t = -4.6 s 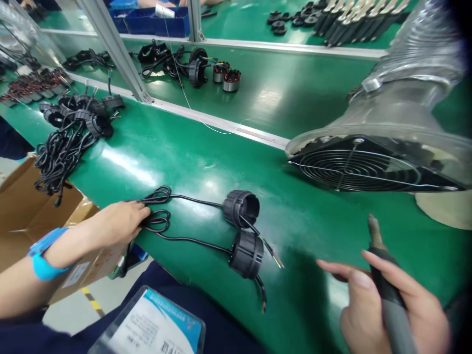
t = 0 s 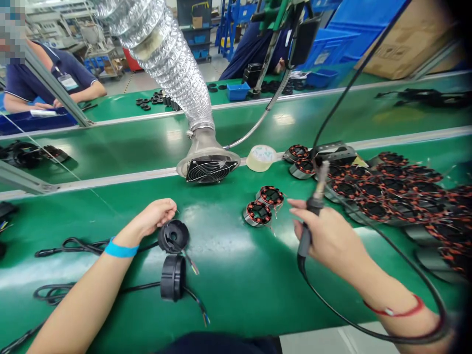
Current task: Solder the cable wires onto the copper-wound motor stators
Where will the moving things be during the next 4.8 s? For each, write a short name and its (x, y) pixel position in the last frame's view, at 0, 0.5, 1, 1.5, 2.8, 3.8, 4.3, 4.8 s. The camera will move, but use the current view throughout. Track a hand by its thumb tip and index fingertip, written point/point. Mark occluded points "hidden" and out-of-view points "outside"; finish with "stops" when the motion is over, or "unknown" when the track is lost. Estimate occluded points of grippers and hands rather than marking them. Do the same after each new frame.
soldering iron: (311, 218) (234, 236) (241, 231) (234, 233) (232, 229) (234, 231) (271, 235) (236, 234)
copper-wound stator: (258, 212) (226, 224) (222, 228) (221, 229) (221, 223) (220, 220) (228, 221) (228, 221)
black motor cap with cable: (173, 237) (173, 237) (173, 237) (173, 237) (173, 237) (173, 237) (194, 256) (194, 244)
thin silver solder wire: (96, 194) (112, 196) (113, 189) (117, 186) (128, 186) (125, 194) (141, 193) (127, 188)
left hand: (176, 206)/(173, 211) (201, 225)/(191, 222) (194, 206)/(195, 199) (211, 218)/(207, 227) (212, 223)/(206, 228) (215, 220)/(211, 215) (192, 275)/(193, 280) (197, 234)/(198, 239)
right hand: (293, 223)/(283, 213) (227, 232)/(223, 224) (232, 229)/(226, 212) (223, 239)/(219, 215) (218, 230)/(220, 208) (216, 228)/(217, 211) (245, 226)/(256, 209) (217, 230)/(220, 209)

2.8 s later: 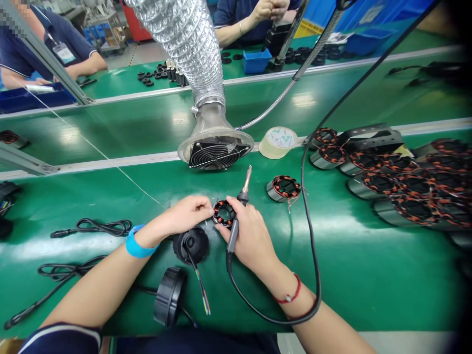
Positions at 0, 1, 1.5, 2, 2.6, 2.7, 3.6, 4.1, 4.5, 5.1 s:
soldering iron: (237, 221) (239, 228) (284, 234) (242, 230) (245, 230) (244, 233) (285, 259) (285, 256) stops
black motor cap with cable: (191, 245) (191, 245) (193, 247) (193, 235) (193, 238) (194, 237) (191, 229) stops
thin silver solder wire: (122, 171) (113, 180) (136, 179) (120, 173) (123, 173) (124, 175) (133, 175) (137, 178) stops
left hand: (214, 214)/(208, 219) (217, 213)/(213, 206) (190, 268)/(190, 272) (197, 225)/(199, 230) (205, 219)/(192, 238) (206, 220)/(191, 238) (211, 208)/(208, 217) stops
right hand: (220, 221)/(224, 198) (218, 222)/(220, 203) (252, 221)/(267, 203) (219, 223)/(224, 200) (218, 224)/(230, 199) (220, 224)/(229, 202) (252, 241)/(256, 229) (255, 241)/(260, 229) (253, 242)/(256, 230) (251, 242)/(255, 229)

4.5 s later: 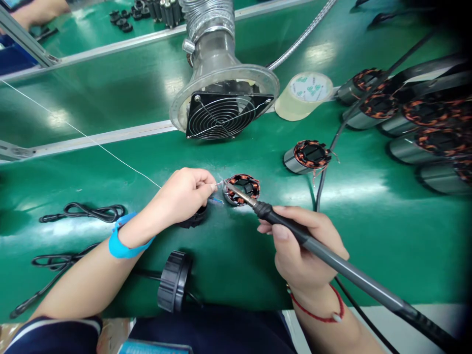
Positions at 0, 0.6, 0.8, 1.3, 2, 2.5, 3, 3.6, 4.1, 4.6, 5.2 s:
soldering iron: (311, 244) (311, 244) (310, 244) (309, 243) (299, 217) (256, 204) (251, 206) (259, 209) (308, 273) (303, 275) (304, 274)
thin silver solder wire: (117, 157) (119, 158) (119, 158) (119, 158) (117, 159) (112, 157) (103, 159) (108, 152) (119, 158) (125, 160) (129, 157)
left hand: (214, 186)/(212, 197) (215, 185)/(212, 195) (216, 185)/(212, 195) (215, 184)/(212, 195) (217, 184)/(213, 195) (215, 183)/(212, 193) (212, 184)/(206, 189) (218, 194)/(217, 202) stops
right hand: (269, 225)/(274, 211) (267, 225)/(274, 210) (267, 225)/(275, 210) (267, 225)/(273, 210) (260, 198)/(256, 173) (234, 196)/(236, 172) (226, 200)/(231, 176) (235, 196)/(242, 171) (268, 246)/(282, 237) (264, 249)/(275, 239) (263, 249)/(275, 236)

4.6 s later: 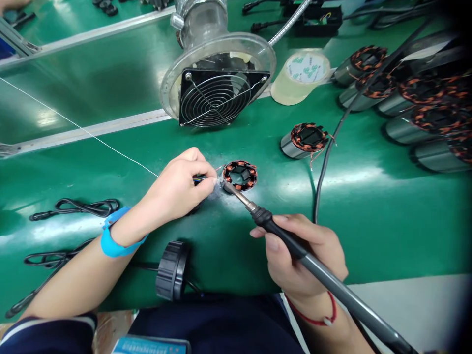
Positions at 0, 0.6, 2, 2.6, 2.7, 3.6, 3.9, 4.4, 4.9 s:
soldering iron: (302, 256) (303, 255) (251, 194) (261, 193) (261, 191) (263, 190) (261, 190) (271, 187) (267, 191)
thin silver solder wire: (113, 148) (117, 145) (106, 145) (99, 145) (98, 143) (88, 138) (89, 139) (94, 140) (99, 141)
right hand: (262, 233)/(272, 222) (261, 233)/(273, 219) (228, 190)/(230, 160) (229, 185)/(241, 152) (229, 185)/(241, 152) (229, 182)/(246, 147) (227, 184)/(244, 148) (232, 183)/(256, 144) (232, 187)/(248, 153)

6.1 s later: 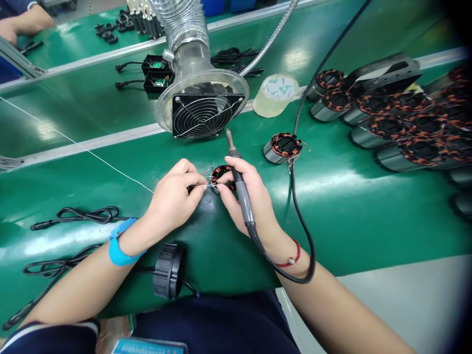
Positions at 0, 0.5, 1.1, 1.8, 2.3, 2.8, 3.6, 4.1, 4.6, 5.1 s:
soldering iron: (241, 192) (290, 243) (261, 211) (280, 227) (283, 234) (281, 236) (274, 220) (242, 185) (236, 183) (226, 193)
copper-wound stator: (223, 180) (226, 180) (227, 182) (222, 177) (222, 177) (222, 177) (222, 177) (221, 177) (220, 178) (215, 187)
black motor cap with cable: hidden hidden hidden hidden hidden hidden hidden hidden (177, 192) (182, 203)
thin silver solder wire: (108, 164) (118, 169) (121, 170) (116, 166) (120, 169) (120, 169) (119, 169) (113, 165) (94, 159) (98, 154)
left hand: (201, 184)/(207, 190) (203, 191)/(205, 199) (208, 192)/(208, 200) (197, 186)/(203, 193) (198, 187)/(204, 194) (196, 185)/(203, 192) (198, 184)/(204, 190) (198, 183)/(204, 188) (191, 186)/(190, 180) (208, 183)/(201, 189)
right hand: (223, 186)/(224, 160) (257, 231)/(266, 218) (238, 200)/(229, 178) (251, 215)/(253, 195) (252, 222)/(254, 204) (249, 222)/(251, 206) (244, 213)/(250, 185) (220, 186)/(219, 157) (217, 189)/(216, 160) (214, 198)/(206, 173)

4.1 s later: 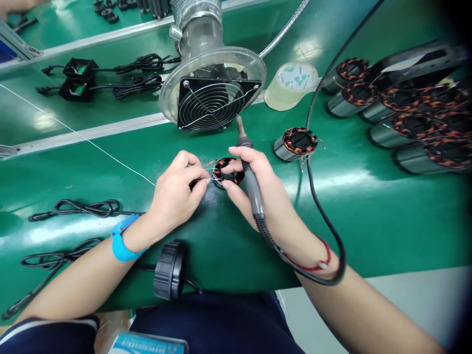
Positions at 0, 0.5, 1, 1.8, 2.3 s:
soldering iron: (251, 182) (245, 180) (233, 190) (235, 188) (239, 184)
copper-wound stator: (228, 173) (226, 174) (221, 183) stops
black motor cap with cable: hidden (180, 187) (185, 199) (181, 202) (179, 204)
thin silver solder wire: (111, 156) (90, 148) (94, 143) (79, 144) (72, 137)
left hand: (203, 178)/(209, 184) (195, 181)/(194, 175) (213, 178)/(205, 185) (213, 184)/(201, 190) (197, 177)/(196, 188)
right hand: (227, 182)/(227, 151) (223, 185)/(223, 154) (219, 195)/(212, 167) (217, 193)/(214, 164) (222, 181)/(219, 157)

